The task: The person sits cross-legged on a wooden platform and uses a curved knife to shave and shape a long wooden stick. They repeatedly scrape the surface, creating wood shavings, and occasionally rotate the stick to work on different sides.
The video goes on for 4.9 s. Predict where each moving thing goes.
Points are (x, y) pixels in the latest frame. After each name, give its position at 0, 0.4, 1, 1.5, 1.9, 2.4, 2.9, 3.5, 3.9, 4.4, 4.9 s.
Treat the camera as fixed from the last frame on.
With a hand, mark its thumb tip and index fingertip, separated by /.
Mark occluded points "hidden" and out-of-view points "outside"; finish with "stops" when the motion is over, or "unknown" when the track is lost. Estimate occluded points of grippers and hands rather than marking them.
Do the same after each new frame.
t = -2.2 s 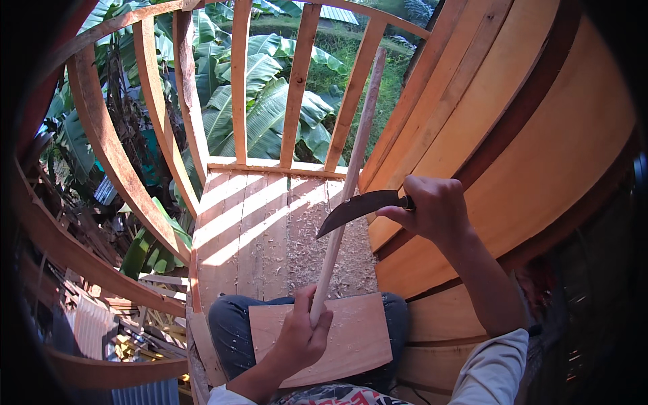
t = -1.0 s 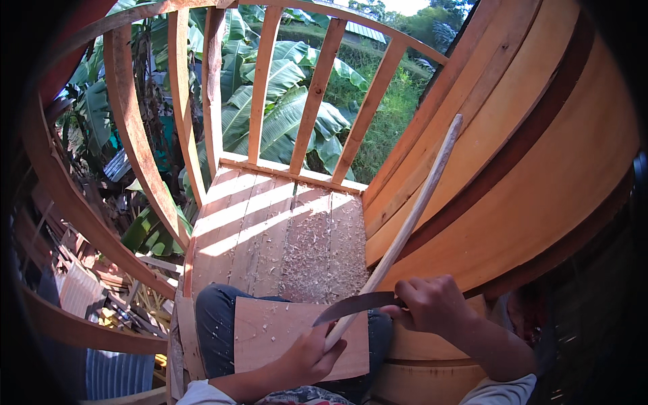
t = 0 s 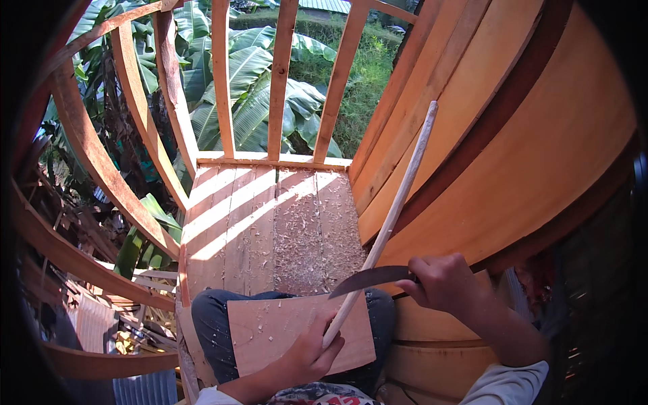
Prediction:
long shaved wooden stick: (391, 223) (388, 209) (338, 224) (264, 217) (333, 247) (319, 247) (303, 244) (349, 267) (274, 244) (243, 268) (296, 316)
curved knife: (385, 274) (410, 216) (332, 214) (253, 274) (323, 305) (315, 305) (301, 312) (375, 259) (316, 308) (376, 299) (414, 277)
left hand: (340, 341)/(340, 317) (331, 347)/(329, 322) (298, 347)/(296, 324) (275, 334)/(275, 317) (311, 351)/(306, 333) (303, 358)/(299, 336) (296, 354)/(292, 336) (297, 370)/(296, 351) (294, 344)/(293, 326) (323, 314)/(309, 287) (265, 333)/(249, 290)
right hand: (398, 275)/(424, 268) (418, 240)/(439, 240) (342, 253)/(367, 248) (278, 283)/(294, 278) (332, 309)/(336, 310) (343, 287)/(348, 296) (322, 303)/(327, 310) (373, 272)/(376, 279) (315, 314)/(320, 319) (337, 321)/(333, 326) (378, 302)/(374, 302)

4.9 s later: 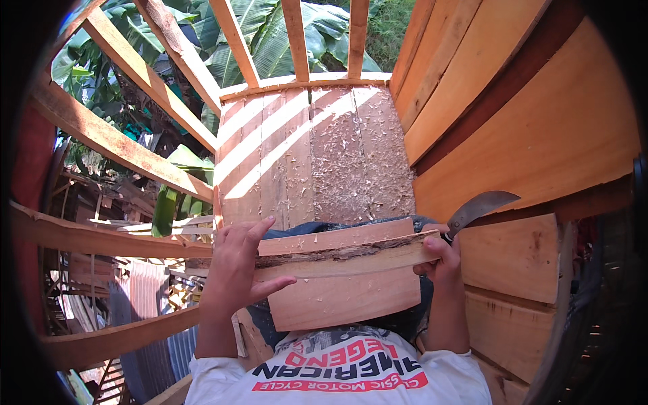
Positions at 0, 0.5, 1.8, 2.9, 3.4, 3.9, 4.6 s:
long shaved wooden stick: (329, 257) (343, 211) (351, 211) (353, 218) stops
curved knife: (471, 211) (394, 230) (357, 248) (368, 250) (364, 256) (352, 265) (358, 262)
left hand: (294, 278)/(273, 230) (303, 282)/(282, 271) (328, 302)/(317, 282) (329, 308)/(324, 292) (332, 312)/(324, 294) (327, 313)/(322, 294) (324, 311)/(325, 296)
right hand: (427, 239)/(422, 238) (397, 238)/(395, 253) (357, 255)/(393, 251) (374, 256)/(402, 257) (366, 257)/(404, 252) (351, 272)/(387, 264) (367, 263)/(397, 258)

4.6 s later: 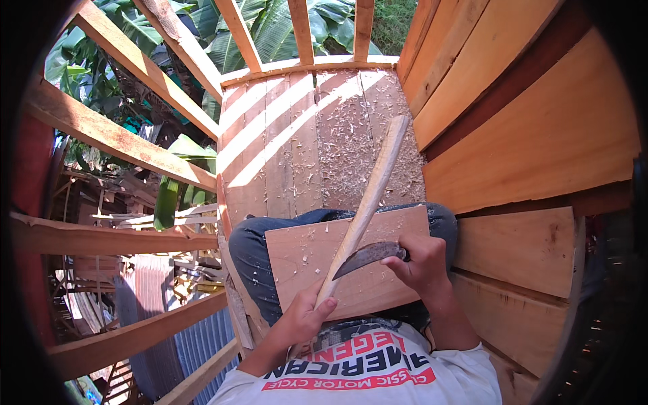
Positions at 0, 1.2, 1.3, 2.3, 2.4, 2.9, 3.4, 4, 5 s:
long shaved wooden stick: (368, 209) (383, 237) (388, 237) (377, 224) (365, 220) (365, 231) (367, 234) stops
curved knife: (375, 252) (417, 203) (437, 182) (364, 262) (408, 195) (361, 258) (371, 252) (374, 258) (416, 214)
left hand: (338, 303)/(338, 286) (342, 316)/(346, 313) (343, 317)/(347, 311) (339, 301)/(327, 283) (337, 298)/(324, 280) (343, 299)/(326, 284) (344, 303)/(327, 286) (345, 304)/(328, 288) (341, 305)/(325, 294)
right hand: (385, 253)/(414, 247) (407, 218)/(419, 232) (411, 216)/(423, 229) (381, 250)/(396, 246) (390, 230)/(401, 233) (372, 266)/(390, 267) (379, 258)/(404, 259) (386, 264)/(408, 265) (412, 232)/(434, 243)

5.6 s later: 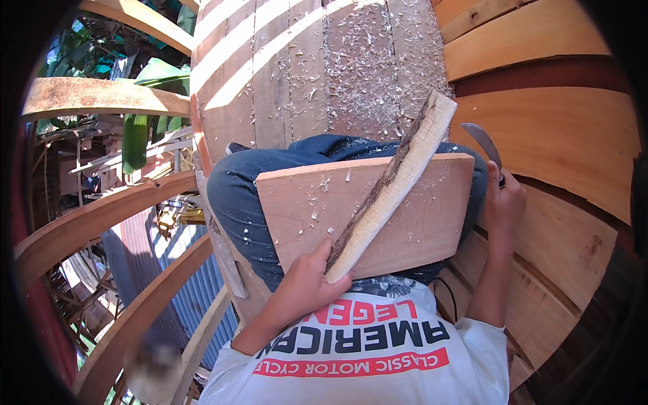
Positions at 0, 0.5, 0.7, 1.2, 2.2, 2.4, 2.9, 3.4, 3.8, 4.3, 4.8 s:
long shaved wooden stick: (394, 187) (392, 189) (384, 180) (383, 180) (379, 185) (383, 181) (380, 186) (390, 187) stops
curved knife: (488, 147) (486, 140) (385, 219) (389, 208) (472, 143) (386, 208) (410, 172) (402, 194) (449, 151) (424, 171) (468, 147)
right hand: (477, 166)/(487, 187) (470, 164)/(480, 182) (402, 227)/(430, 226) (411, 211)/(438, 214) (461, 165)/(477, 184) (409, 212)/(436, 213) (424, 189)/(447, 196) (419, 199)/(446, 206) (437, 187)/(460, 200) (428, 189)/(452, 195) (448, 179)/(467, 194)

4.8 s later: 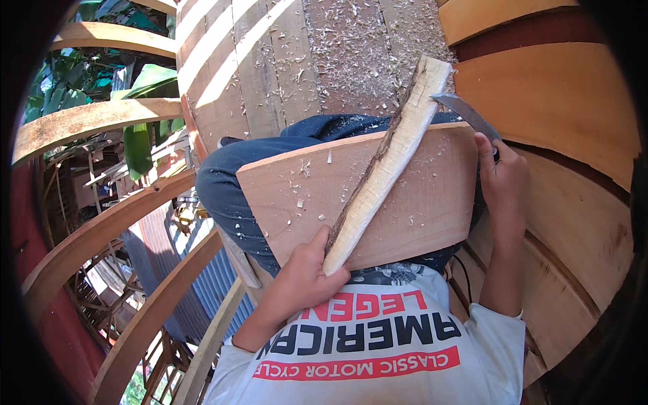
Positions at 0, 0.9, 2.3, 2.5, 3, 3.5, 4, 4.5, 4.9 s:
long shaved wooden stick: (389, 166) (374, 176) (374, 175) (373, 175) (374, 179) (380, 176) (363, 176) (357, 178) (358, 175)
curved knife: (472, 116) (428, 163) (410, 159) (415, 152) (400, 169) (462, 128) (491, 85) (437, 89) (406, 128)
left hand: (347, 267)/(338, 242) (332, 273)/(340, 239) (343, 266)/(339, 238) (346, 264)/(338, 239) (345, 266)/(338, 241) (343, 269)/(339, 240) (331, 273)/(331, 265) (324, 274)/(322, 268) (328, 273)/(322, 269)
right hand: (450, 155)/(476, 171) (442, 175)/(462, 185) (420, 174)/(450, 182) (426, 169)/(454, 176) (426, 178)/(450, 179) (465, 150)/(482, 164) (483, 108)/(494, 133) (442, 113)/(466, 135) (437, 126)/(466, 144)

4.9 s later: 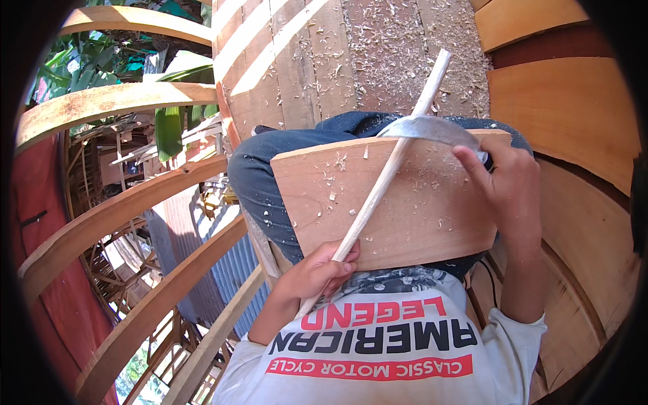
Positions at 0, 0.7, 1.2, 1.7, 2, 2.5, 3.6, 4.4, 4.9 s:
long shaved wooden stick: (388, 174) (234, 215) (281, 282) (301, 308) (311, 316) (311, 311) (304, 293) hidden hidden
curved knife: (437, 130) (499, 65) (499, 44) (493, 41) (509, 46) (516, 50) (538, 70) (538, 102) (536, 105)
left hand: (351, 270)/(346, 265) (267, 284)/(255, 263) (299, 313)/(284, 308) (317, 334)/(300, 331) (330, 337)/(314, 337) (331, 337)/(318, 331) (304, 312)/(296, 312) (300, 250)/(285, 247) (285, 241)/(278, 244)
right hand: (468, 129)/(496, 149) (480, 89)/(485, 96) (491, 74)/(496, 83) (489, 67)/(496, 80) (492, 60)/(500, 74) (501, 71)/(506, 85) (518, 96)/(521, 111) (519, 128)/(523, 139) (516, 132)/(520, 143)

